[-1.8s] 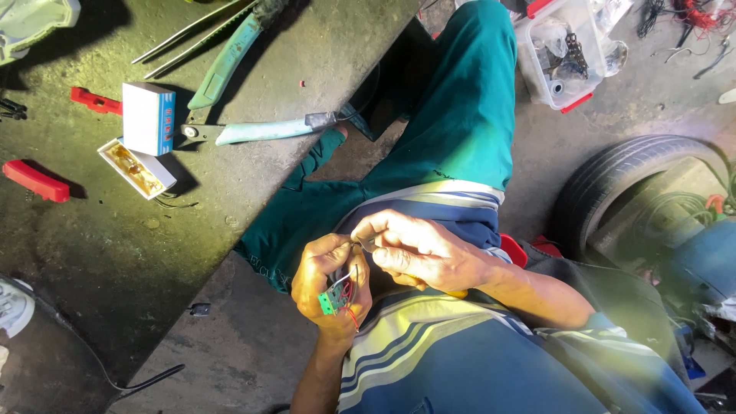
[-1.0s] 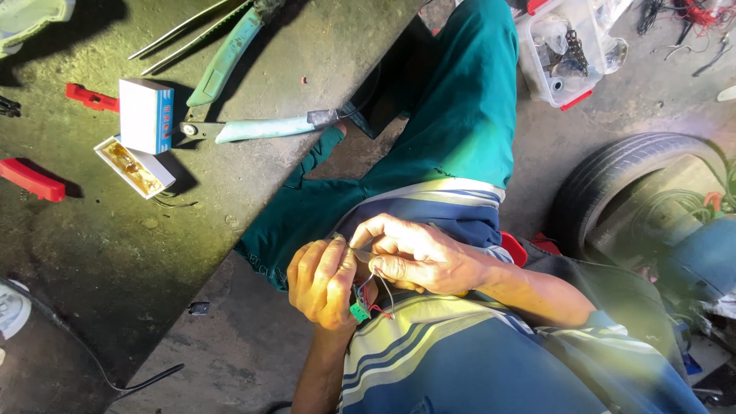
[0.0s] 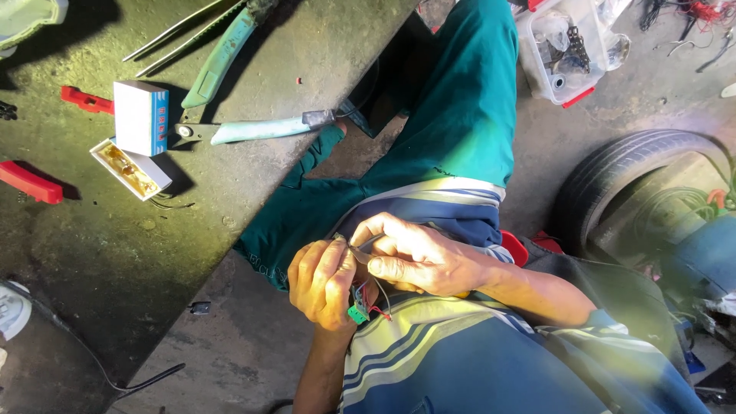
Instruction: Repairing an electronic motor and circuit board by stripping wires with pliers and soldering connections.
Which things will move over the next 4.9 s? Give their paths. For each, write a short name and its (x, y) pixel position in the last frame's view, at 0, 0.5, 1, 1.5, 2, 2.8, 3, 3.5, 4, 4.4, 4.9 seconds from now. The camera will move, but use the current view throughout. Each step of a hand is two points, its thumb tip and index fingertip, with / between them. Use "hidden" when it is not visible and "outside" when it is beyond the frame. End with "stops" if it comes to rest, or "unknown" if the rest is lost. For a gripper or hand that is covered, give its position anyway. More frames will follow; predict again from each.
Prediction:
small motor with wired green circuit board: (360, 301) (358, 301) (354, 299) (352, 299) (343, 300) (330, 288) (329, 284) (340, 271) stops
yellow utility knife: (416, 281) (416, 279) (423, 280) (418, 279) (422, 279) (417, 276) (415, 272) (424, 270) (406, 231) (397, 240) (396, 245)
left hand: (354, 256)/(358, 245) (359, 252)/(357, 247) (358, 253)/(353, 249) (358, 248)/(354, 253) (363, 261)/(355, 251) (358, 256)/(352, 251) (358, 253)/(353, 249) (360, 245)/(359, 245) (348, 242)/(347, 245) (351, 243)/(349, 244) (357, 248)/(353, 247)
right hand: (370, 263)/(343, 242) (369, 263)/(344, 246) (376, 251)/(351, 245) (372, 261)/(345, 246) (380, 252)/(354, 247) (378, 264)/(355, 245) (376, 262)/(357, 245) (386, 242)/(359, 234) (386, 240)/(366, 221) (376, 254)/(355, 231) (374, 258)/(352, 236)

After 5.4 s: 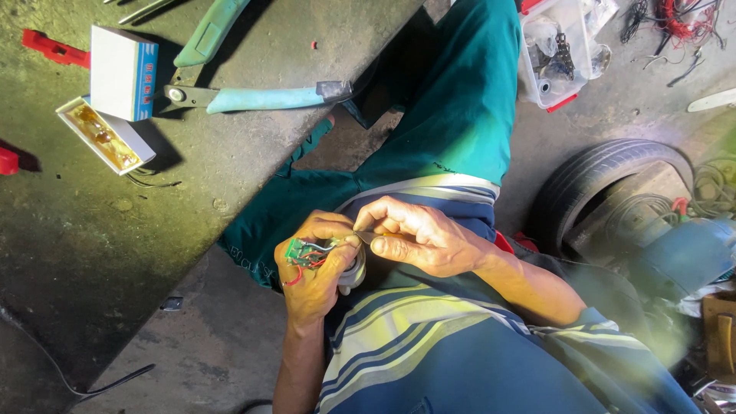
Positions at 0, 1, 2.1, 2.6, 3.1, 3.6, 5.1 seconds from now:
yellow utility knife: (405, 240) (400, 239) (404, 241) (405, 244) (428, 244) hidden hidden
left hand: (359, 239)/(355, 239) (350, 233)/(351, 235) (354, 230)/(354, 233) (353, 227)/(355, 230) (352, 234)/(355, 234) (313, 247)/(335, 225) (343, 238)/(346, 240)
right hand: (376, 244)/(353, 227) (377, 243)/(352, 222) (381, 232)/(354, 224) (379, 236)/(354, 219) (400, 205)/(373, 188) outside/(500, 12) (338, 245)/(337, 244)

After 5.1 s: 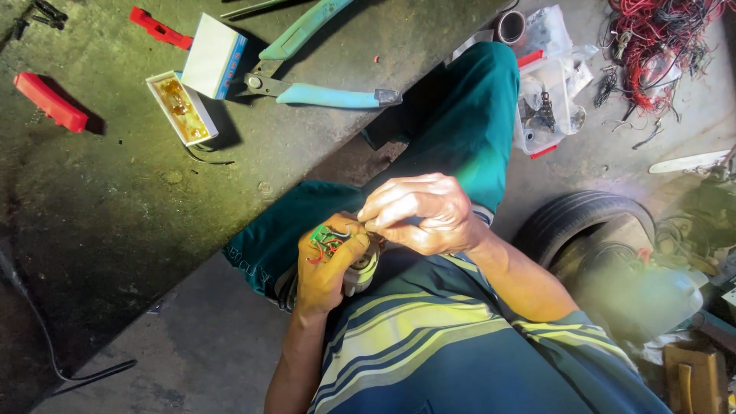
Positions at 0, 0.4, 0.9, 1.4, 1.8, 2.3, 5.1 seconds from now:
small motor with wired green circuit board: (354, 263) (353, 261) (358, 261) (359, 263) (356, 265) (336, 244) (351, 254)
red-handled wire stripper: hidden hidden hidden hidden hidden outside (598, 232)
left hand: (363, 235)/(365, 238) (360, 229)/(362, 230) (376, 243)/(375, 243) (360, 238)/(364, 239) (352, 235)/(357, 238) (325, 212)/(325, 213) (334, 236)/(344, 231)
right hand: (369, 234)/(370, 232) (369, 224)/(369, 222) (375, 213)/(369, 220) (368, 226)/(363, 232) (380, 202)/(367, 211) (497, 63)/(492, 52) (508, 255)/(511, 259)

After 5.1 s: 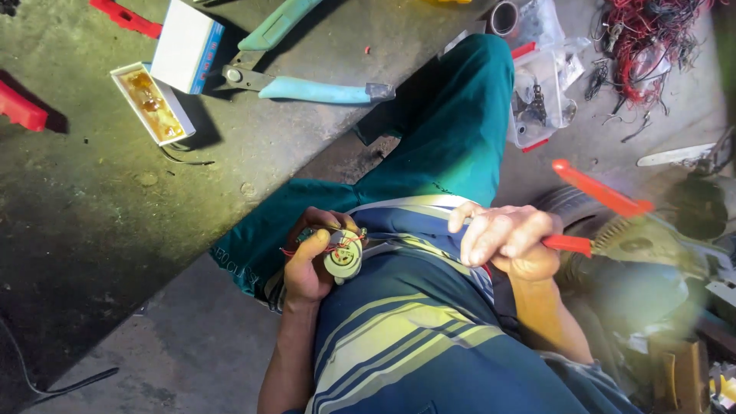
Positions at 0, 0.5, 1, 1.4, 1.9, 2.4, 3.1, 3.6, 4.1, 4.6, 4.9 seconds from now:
small motor with wired green circuit board: (343, 253) (344, 252) (355, 251) (360, 244) (371, 250) (367, 254) (359, 255) (354, 247) (348, 253) stops
red-handled wire stripper: (604, 230) (455, 230) (459, 213) (478, 206) (423, 213) (414, 214) (400, 222) (411, 201) (401, 203) (386, 215) (385, 219)
left hand: (326, 234)/(336, 229) (331, 236)/(336, 228) (355, 240)/(351, 237) (369, 235)/(366, 228) (370, 228)/(377, 228) (368, 227)/(371, 222) (355, 229)/(358, 227) (376, 255)/(363, 222) (352, 230)/(353, 228) (343, 216)/(344, 217) (342, 216)/(342, 217)
right hand: (508, 254)/(511, 258) (480, 259)/(481, 257) (463, 227)/(447, 191) (462, 237)/(450, 198) (415, 228)/(403, 213) (407, 233)/(391, 214) (393, 235)/(379, 204) (387, 226)/(390, 206) (389, 226)/(388, 207) (375, 235)/(372, 219) (383, 238)/(371, 219)

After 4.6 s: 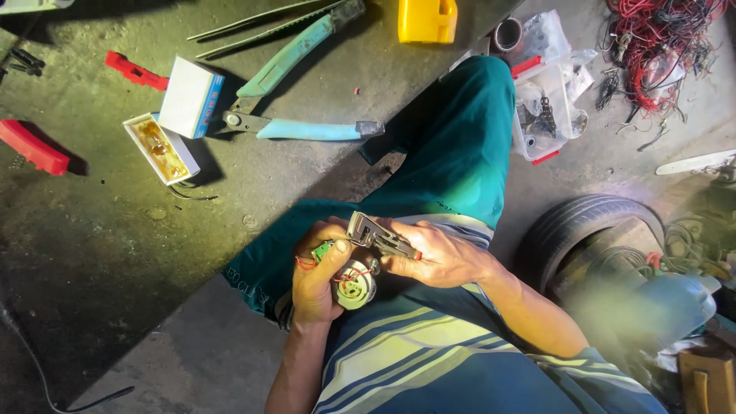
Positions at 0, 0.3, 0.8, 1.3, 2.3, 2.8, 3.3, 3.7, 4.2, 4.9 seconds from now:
small motor with wired green circuit board: (351, 282) (354, 281) (355, 282) (360, 284) (361, 277) (342, 281) (340, 283) (348, 265) (353, 267) (355, 273)
red-handled wire stripper: (386, 239) (388, 242) (392, 243) (397, 243) (395, 234) (598, 129) outside hidden hidden hidden
left hand: (344, 242)/(346, 243) (344, 241)/(344, 242) (353, 245)/(352, 246) (361, 248)/(362, 243) (352, 238)/(354, 237) (327, 246)/(328, 249) (322, 257)/(326, 255) (334, 242)/(338, 239) (344, 242)/(347, 243) (368, 260)/(359, 252)
right hand: (376, 259)/(374, 242) (385, 261)/(373, 242) (381, 267)/(372, 249) (378, 266)/(389, 259) (381, 260)/(386, 250) (494, 159)/(502, 127) unknown

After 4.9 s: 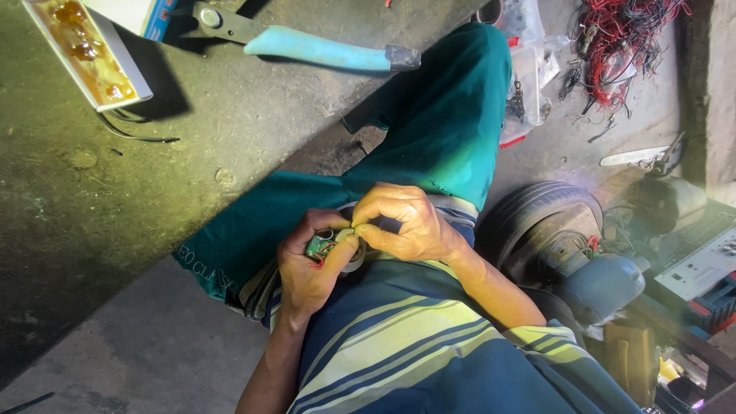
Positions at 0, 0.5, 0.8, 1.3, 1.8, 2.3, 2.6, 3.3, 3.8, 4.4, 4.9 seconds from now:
small motor with wired green circuit board: (343, 251) (338, 250) (337, 253) (333, 253) (331, 251) (328, 252) (331, 253) outside outside outside outside
left hand: (355, 237)/(347, 226) (348, 235)/(345, 232) (350, 239)/(343, 227) (344, 239)/(339, 235) (341, 236)/(339, 234) (340, 238)/(335, 235) (348, 243)/(339, 225) (113, 224)/(94, 238) outside unknown

